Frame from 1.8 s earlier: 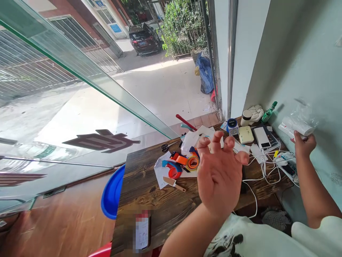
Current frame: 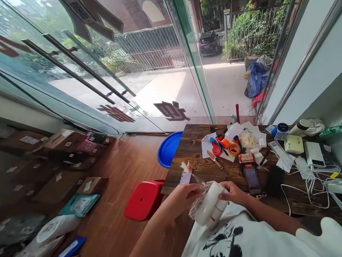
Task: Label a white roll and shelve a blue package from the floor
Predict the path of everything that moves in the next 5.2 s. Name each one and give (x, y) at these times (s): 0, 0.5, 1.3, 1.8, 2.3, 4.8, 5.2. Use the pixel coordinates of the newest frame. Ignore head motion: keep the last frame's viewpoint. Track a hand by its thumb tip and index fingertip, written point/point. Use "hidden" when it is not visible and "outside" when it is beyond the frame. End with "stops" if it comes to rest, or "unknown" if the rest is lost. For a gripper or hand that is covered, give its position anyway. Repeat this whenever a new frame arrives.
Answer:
clear plastic bag of white paper rolls: (208, 204) (206, 206) (205, 202) (215, 195) (234, 180) (341, 168) outside
white label paper roll: hidden (206, 197) (205, 191) (213, 176) (206, 180) (251, 169) (261, 173)
left hand: (199, 193)/(203, 193) (204, 196)/(203, 194) (204, 195)/(204, 182) (214, 178)/(214, 167) (210, 179)/(207, 179) (253, 166)/(249, 167) (261, 171)/(260, 168)
right hand: (217, 198)/(215, 196) (213, 197)/(214, 198) (210, 216)/(208, 203) (222, 207)/(219, 198) (235, 183)/(239, 185) outside (295, 158)/(291, 152)

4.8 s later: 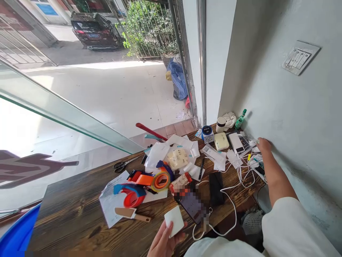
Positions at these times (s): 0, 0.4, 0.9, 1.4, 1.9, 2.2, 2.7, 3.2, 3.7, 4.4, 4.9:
clear plastic bag of white paper rolls: (255, 148) (267, 155) stops
white label paper roll: (174, 221) (184, 226) outside outside hidden hidden hidden hidden hidden hidden hidden
left hand: (172, 220)/(176, 215) (178, 230)/(186, 211) outside unknown
right hand: (256, 142)/(258, 139) (218, 172)/(216, 163) outside/(160, 251) unknown

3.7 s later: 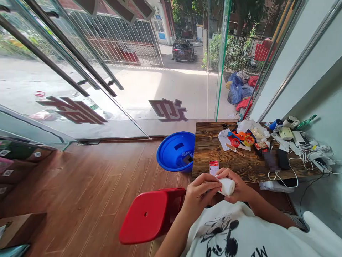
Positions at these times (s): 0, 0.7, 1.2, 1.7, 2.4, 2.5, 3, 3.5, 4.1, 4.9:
left hand: (219, 187)/(223, 188) (217, 186)/(219, 188) (219, 190)/(222, 190) (221, 191)/(225, 191) (224, 193)/(226, 192) (225, 193)/(226, 193) (226, 195)/(225, 194) (223, 192)/(226, 193) (223, 194)/(225, 195) (220, 194)/(222, 194)
right hand: (224, 205)/(218, 180) (223, 204)/(216, 182) (223, 210)/(217, 185) (228, 207)/(218, 183) (229, 211)/(219, 186) (229, 213)/(219, 187) (229, 211)/(219, 188) (231, 210)/(220, 186) (230, 212)/(220, 187) (230, 205)/(219, 182)

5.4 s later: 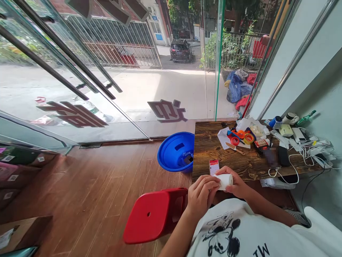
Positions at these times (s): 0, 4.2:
white label paper roll: (224, 181) (224, 172)
left hand: (216, 186)/(218, 187) (165, 143)/(164, 144)
right hand: (225, 191)/(217, 177) (226, 168)/(225, 167)

